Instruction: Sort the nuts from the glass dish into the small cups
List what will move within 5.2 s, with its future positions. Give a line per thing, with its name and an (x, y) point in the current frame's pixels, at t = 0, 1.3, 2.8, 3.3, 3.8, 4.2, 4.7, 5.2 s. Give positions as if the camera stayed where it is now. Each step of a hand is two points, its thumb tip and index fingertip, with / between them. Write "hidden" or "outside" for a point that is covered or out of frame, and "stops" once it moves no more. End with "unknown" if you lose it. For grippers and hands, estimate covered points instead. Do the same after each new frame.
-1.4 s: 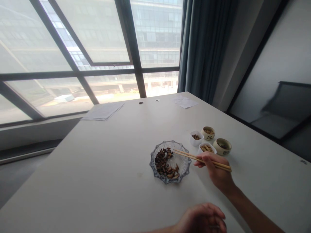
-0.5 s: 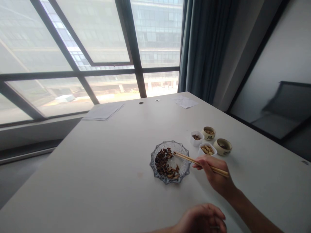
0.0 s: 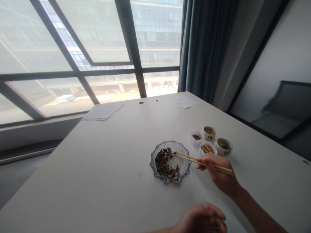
right hand: (204, 159)/(198, 165) (203, 158)/(197, 165) (206, 156)/(198, 160) (209, 150)/(202, 158) (202, 157)/(197, 161) (204, 152)/(199, 157) (201, 156)/(195, 161) (202, 153)/(197, 159)

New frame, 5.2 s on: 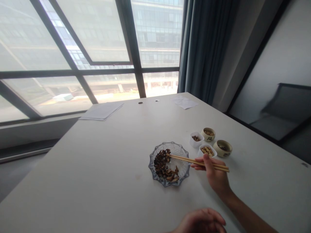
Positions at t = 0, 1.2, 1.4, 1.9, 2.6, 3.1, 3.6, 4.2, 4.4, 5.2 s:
pair of wooden chopsticks: (199, 163) (285, 167) (280, 165) (201, 165) (212, 161) (275, 165) (210, 170) (198, 168) (196, 168) (258, 169)
small dark seed: hidden hidden hidden hidden (176, 150) (224, 141) hidden hidden hidden hidden
small dark seed: hidden hidden hidden hidden hidden hidden hidden hidden (166, 161) (202, 142)
left hand: (210, 219)/(222, 225) (212, 213)/(219, 219) (212, 214)/(220, 219) (212, 218)/(222, 223) (213, 221)/(222, 224) (213, 217)/(221, 222) (213, 219)/(222, 225) stops
right hand: (202, 155)/(196, 161) (306, 160)/(278, 161) (301, 159)/(273, 160) (204, 160)/(196, 166) (224, 151)/(213, 158) (288, 156)/(267, 159) (218, 164)/(207, 168) (201, 161)/(195, 166) (199, 162)/(194, 165) (267, 160)/(251, 164)

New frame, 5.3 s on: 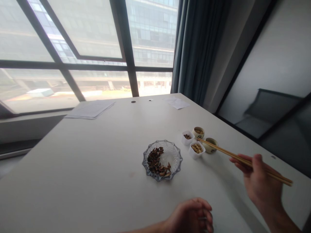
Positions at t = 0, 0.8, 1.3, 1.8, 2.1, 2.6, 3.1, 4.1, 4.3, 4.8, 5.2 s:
pair of wooden chopsticks: (244, 161) (227, 145) (222, 145) (226, 147) (228, 146) (232, 147) (230, 148) (220, 156) (221, 156) (244, 159) (222, 159)
small dark seed: (198, 138) (192, 132) hidden hidden hidden hidden hidden (192, 144) (193, 144) (207, 140) hidden
right hand: (253, 153)/(240, 157) (236, 139)/(226, 143) (229, 138)/(221, 143) (232, 139)/(224, 144) (232, 138)/(225, 143) (236, 138)/(228, 143) (233, 138)/(226, 144) (222, 151)/(216, 153) (223, 150)/(218, 154) (248, 152)/(238, 155) (223, 152)/(218, 155)

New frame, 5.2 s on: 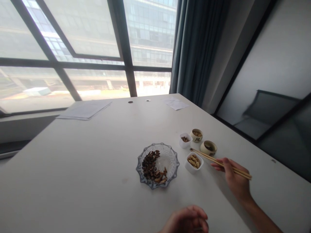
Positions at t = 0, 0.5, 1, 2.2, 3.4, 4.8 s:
pair of wooden chopsticks: (221, 164) (223, 165) (229, 164) (251, 168) (188, 169) (194, 173)
white plastic cup of peanuts: (194, 162) (194, 162) (194, 162) (198, 155) stops
small dark seed: (191, 149) (192, 149) (196, 145) (212, 144) hidden hidden
left hand: (196, 215)/(205, 220) (196, 213)/(204, 218) (202, 217)/(206, 204) (203, 169)/(187, 154) (190, 220)/(193, 207) outside/(193, 209)
right hand: (222, 157)/(217, 160) (226, 159)/(219, 162) (236, 158)/(226, 160) (261, 165)/(245, 165) (188, 162)/(184, 167) (195, 164)/(189, 173)

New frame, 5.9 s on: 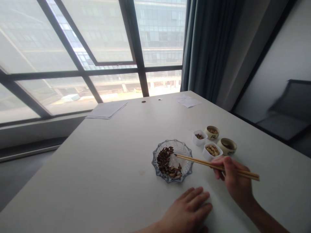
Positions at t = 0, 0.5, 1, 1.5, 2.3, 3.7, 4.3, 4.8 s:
pair of wooden chopsticks: (217, 166) (305, 167) (269, 165) (197, 170) (206, 167) (199, 169) (200, 173) (198, 171)
small dark seed: (176, 155) (233, 137) hidden hidden hidden hidden hidden hidden
left hand: (209, 232)/(212, 208) (204, 227)/(212, 208) (206, 232)/(213, 209) (210, 232)/(214, 209) outside/(214, 209) outside/(215, 210) stops
right hand: (224, 158)/(213, 166) outside/(288, 161) (272, 154)/(255, 157) (201, 162)/(194, 169) (212, 158)/(203, 165) (205, 161)/(197, 166) (203, 165)/(197, 171) (204, 161)/(196, 169)

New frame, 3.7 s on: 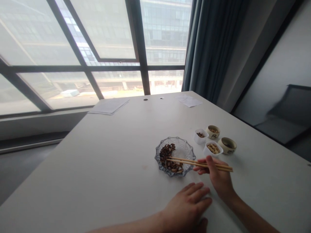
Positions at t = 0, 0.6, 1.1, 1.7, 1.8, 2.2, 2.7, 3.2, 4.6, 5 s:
pair of wooden chopsticks: (200, 164) (201, 168) (199, 167) (281, 155) (292, 159) (264, 159) (205, 162) (205, 163) (279, 163) (236, 159)
small dark seed: hidden hidden (167, 160) (225, 132) hidden hidden hidden hidden hidden hidden
left hand: (209, 226)/(214, 204) (209, 226)/(214, 203) (209, 226)/(214, 203) (194, 217)/(211, 201) (193, 215)/(211, 200) (197, 220)/(213, 203) (208, 226)/(214, 203) (207, 226)/(214, 203) (195, 219)/(214, 203) (206, 224)/(213, 203)
right hand: (206, 157)/(198, 162) (205, 160)/(198, 166) (205, 157)/(197, 164) outside/(279, 154) outside/(287, 156) (276, 151)/(258, 155) (206, 155)/(200, 159) (210, 154)/(202, 160) (295, 155)/(274, 159) (244, 152)/(229, 155)

